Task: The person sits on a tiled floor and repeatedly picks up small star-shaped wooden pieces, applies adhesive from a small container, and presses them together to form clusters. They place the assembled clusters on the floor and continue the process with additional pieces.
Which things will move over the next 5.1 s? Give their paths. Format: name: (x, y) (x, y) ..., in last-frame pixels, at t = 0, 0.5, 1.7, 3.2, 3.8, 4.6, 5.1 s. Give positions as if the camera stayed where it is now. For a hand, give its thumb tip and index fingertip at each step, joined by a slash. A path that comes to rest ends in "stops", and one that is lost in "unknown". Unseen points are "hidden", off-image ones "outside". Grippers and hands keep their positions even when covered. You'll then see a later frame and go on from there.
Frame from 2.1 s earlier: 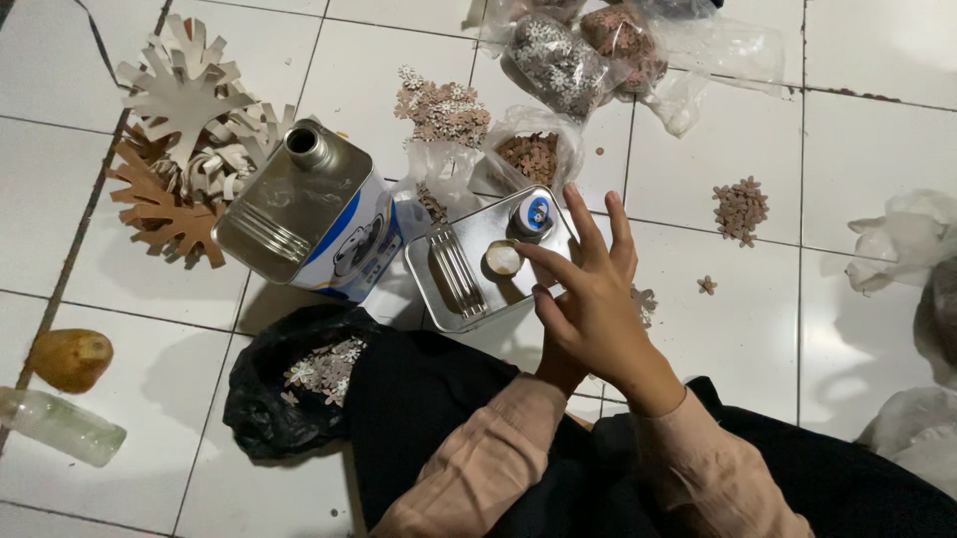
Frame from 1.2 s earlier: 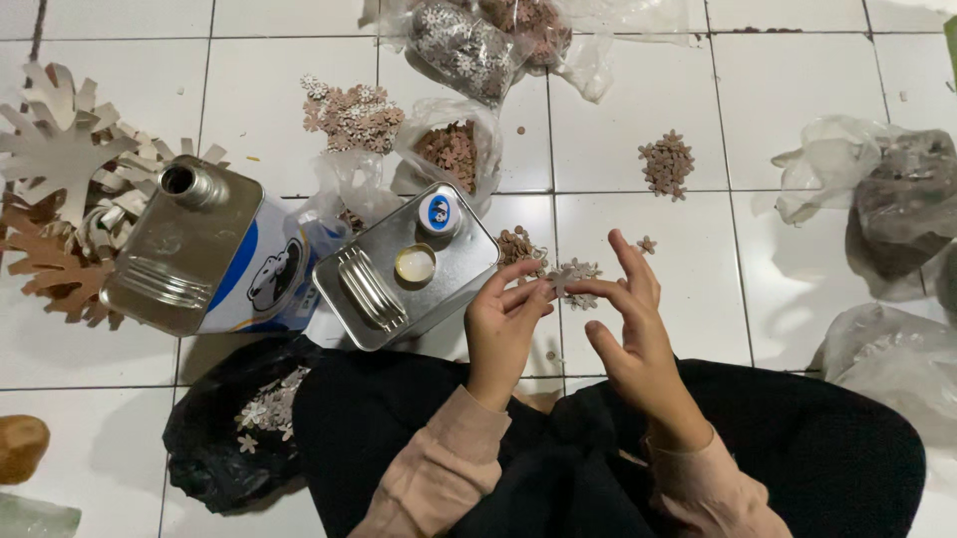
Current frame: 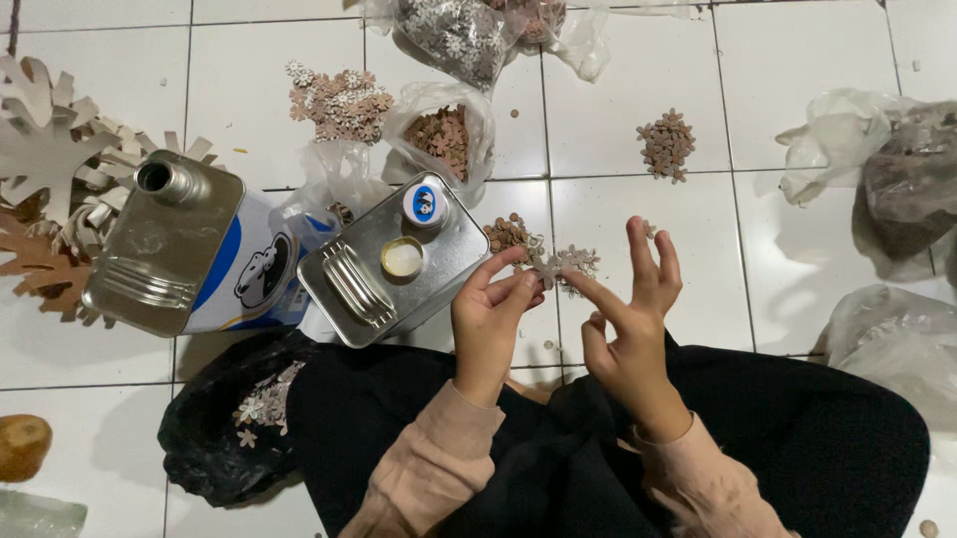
small wooden flower piece: (546, 275) (542, 280) (540, 278) (517, 270) (535, 266) (540, 265) (535, 275)
tiny brown wooden disc: hidden hidden hidden hidden (565, 265) (537, 264) hidden
left hand: (530, 279)/(524, 251) (534, 282)/(524, 251) (528, 283)/(520, 252) (496, 283)/(488, 256) (520, 275)/(507, 246) (526, 281)/(517, 249) (528, 283)/(508, 248)
right hand: (608, 321)/(564, 277) (599, 322)/(549, 280) (586, 316)/(544, 276) (510, 281)/(511, 250) (566, 276)/(604, 232) (551, 292)/(586, 240) (572, 281)/(583, 242)

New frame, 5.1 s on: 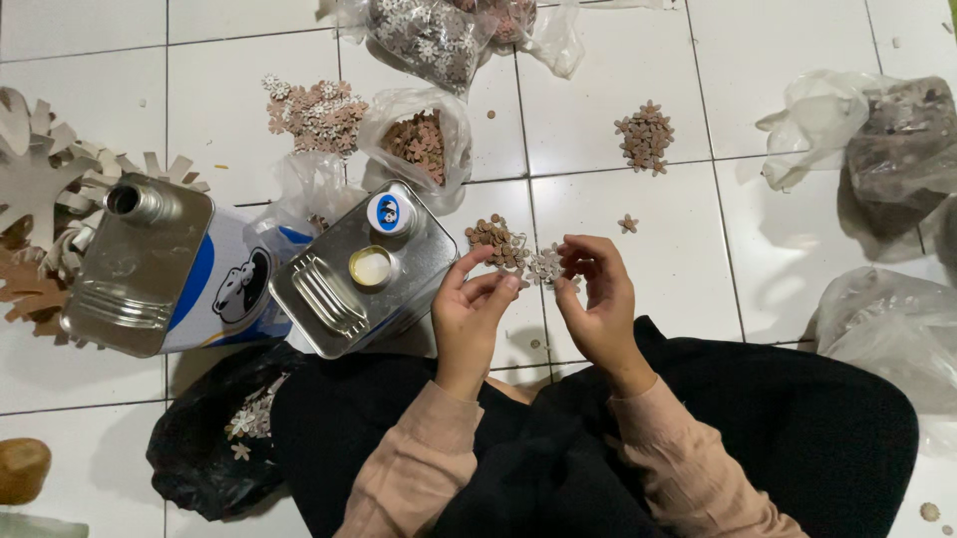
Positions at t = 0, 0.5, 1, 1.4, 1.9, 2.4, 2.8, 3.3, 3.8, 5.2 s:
small wooden flower piece: (517, 275) (528, 278) (608, 230) stops
small wooden flower piece: hidden hidden hidden hidden hidden (574, 266) (558, 254) hidden hidden (517, 264)
left hand: (513, 283)/(493, 249) (511, 280)/(498, 247) (515, 278)/(513, 256) (387, 293)/(377, 288) (347, 324)/(401, 331) (413, 300)/(447, 318) (519, 283)/(522, 274) (539, 267)/(541, 237) (545, 256)/(525, 210) (510, 282)/(507, 250)
right hand: (557, 279)/(565, 239) (554, 269)/(554, 243) (630, 238)/(652, 221) (544, 258)/(544, 232) (528, 256)/(529, 220) (576, 265)/(588, 233) (571, 261)/(598, 213) (476, 295)/(434, 265) (444, 281)/(414, 262) (568, 310)/(525, 275)

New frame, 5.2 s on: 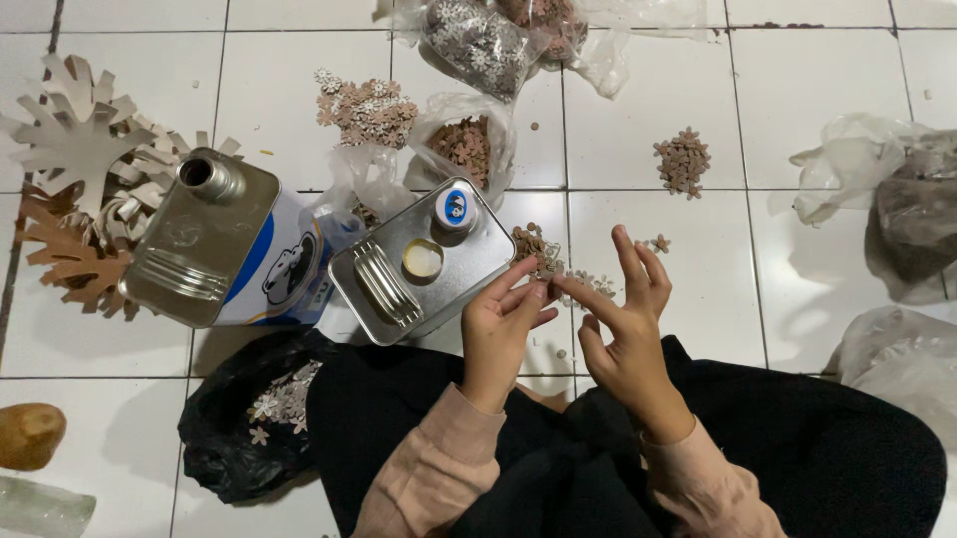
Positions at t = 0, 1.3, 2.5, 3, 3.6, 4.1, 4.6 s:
tiny brown wooden disc: hidden hidden hidden (568, 278) (546, 279) (542, 284) (539, 289)
left hand: (540, 291)/(538, 259) (539, 296)/(533, 265) (521, 295)/(518, 266) (527, 293)/(522, 262) (530, 290)/(525, 259) (530, 291)/(527, 261) (518, 283)/(522, 257)
right hand: (595, 323)/(558, 284) (634, 311)/(624, 269) (531, 272)/(537, 239) (570, 288)/(614, 254) (567, 295)/(582, 263) (625, 298)/(644, 258) (600, 283)/(605, 245)

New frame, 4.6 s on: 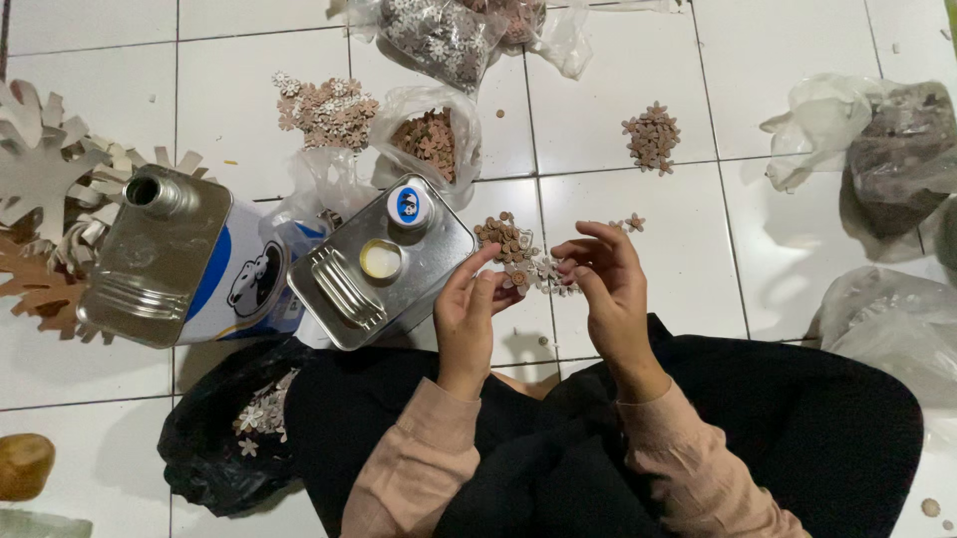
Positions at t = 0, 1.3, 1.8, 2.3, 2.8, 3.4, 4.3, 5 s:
small wooden flower piece: (517, 276) (613, 210) stops
small wooden flower piece: hidden (566, 273) (525, 279) hidden hidden hidden (533, 260) (531, 264)
left hand: (494, 273)/(499, 247) (514, 279)/(513, 299) (540, 265)/(539, 247) (562, 261)/(555, 229) (565, 263)/(556, 230) (559, 261)/(546, 230) (525, 273)/(524, 248) (525, 277)/(523, 252)
right hand: (577, 267)/(579, 228) (570, 267)/(578, 234) (541, 264)/(523, 230) (433, 277)/(407, 249) (431, 277)/(417, 252) (491, 261)/(456, 239) (587, 309)/(538, 271) (587, 308)/(538, 271)

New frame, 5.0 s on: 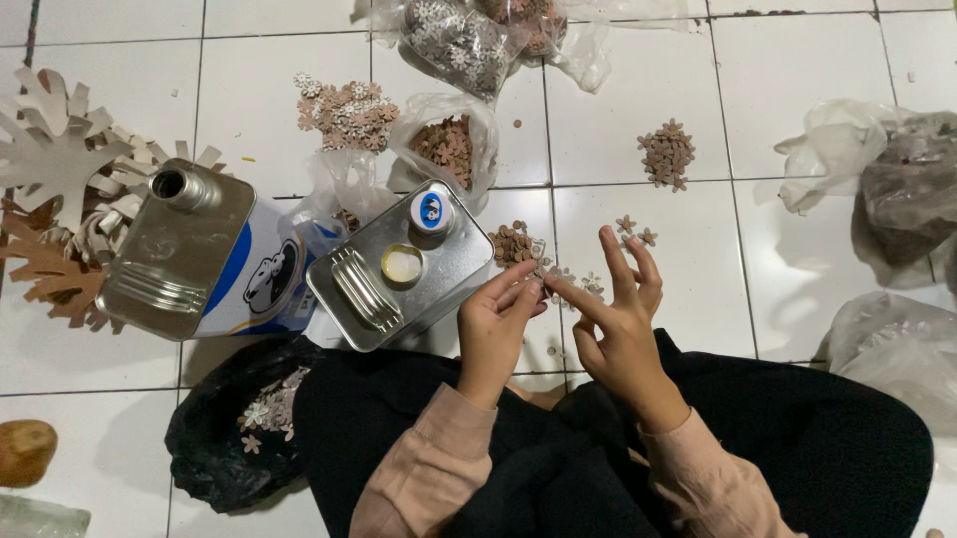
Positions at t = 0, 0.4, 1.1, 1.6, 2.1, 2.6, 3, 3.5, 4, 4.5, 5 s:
small wooden flower piece: (541, 273) (542, 275) (536, 277) (528, 280) (531, 272) (528, 273) (526, 275) (529, 280) (535, 280) (605, 230) (605, 230)
tiny brown wooden disc: hidden hidden hidden hidden (553, 267) (531, 272) (526, 277) hidden hidden hidden hidden
left hand: (535, 286)/(534, 261) (535, 288)/(535, 263) (518, 285)/(520, 261) (512, 289)/(513, 266) (517, 285)/(515, 260) (519, 283)/(519, 257) (510, 283)/(515, 258) (533, 291)/(517, 262) (526, 286)/(513, 255) (520, 283)/(504, 250) (490, 278)/(496, 307)
right hand: (596, 321)/(549, 281) (590, 324)/(550, 285) (563, 272)/(562, 250) (516, 286)/(516, 252) (551, 280)/(583, 229) (535, 285)/(555, 238) (585, 275)/(609, 230) (594, 273)/(602, 231) (554, 283)/(551, 254) (605, 235)/(616, 219) (555, 284)/(559, 258)

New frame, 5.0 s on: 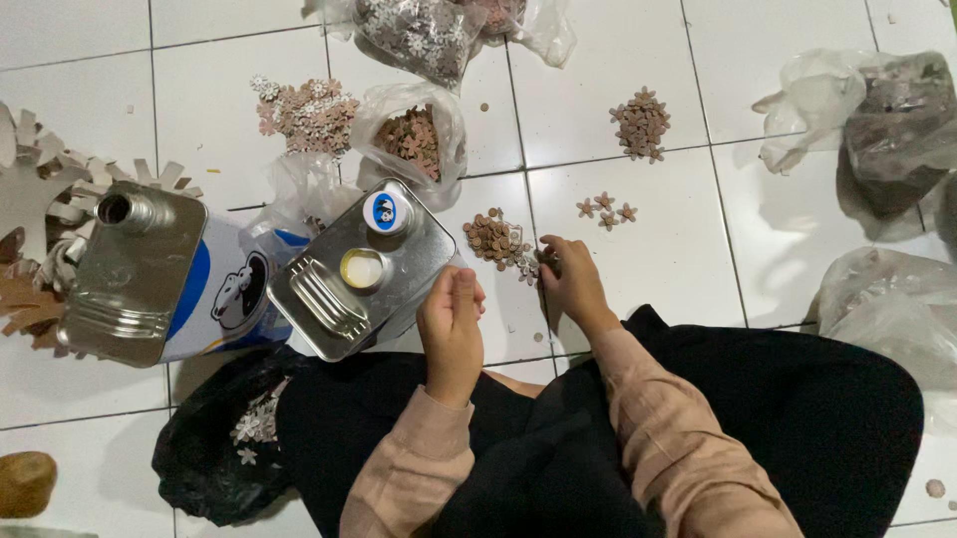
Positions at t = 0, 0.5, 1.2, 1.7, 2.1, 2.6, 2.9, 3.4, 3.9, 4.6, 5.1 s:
small wooden flower piece: hidden hidden (546, 263) (542, 273) hidden hidden hidden hidden (544, 254) (526, 256) (526, 261)
left hand: (469, 270)/(479, 297) (518, 275)/(517, 277) (526, 280)/(525, 275) (542, 287)/(534, 269) (534, 256)/(535, 222) (541, 240)/(530, 202) (547, 243)/(531, 204) (540, 248)/(536, 218) (527, 266)/(528, 242) (523, 274)/(518, 246) (525, 280)/(517, 249)
right hand: (544, 267)/(545, 239) (552, 267)/(556, 233) (547, 275)/(545, 235) (559, 275)/(556, 225) (484, 281)/(432, 261) (437, 264)/(410, 261) (452, 268)/(419, 254) (488, 265)/(447, 251) (606, 288)/(559, 257) (588, 303)/(532, 264) (590, 304)/(533, 270)

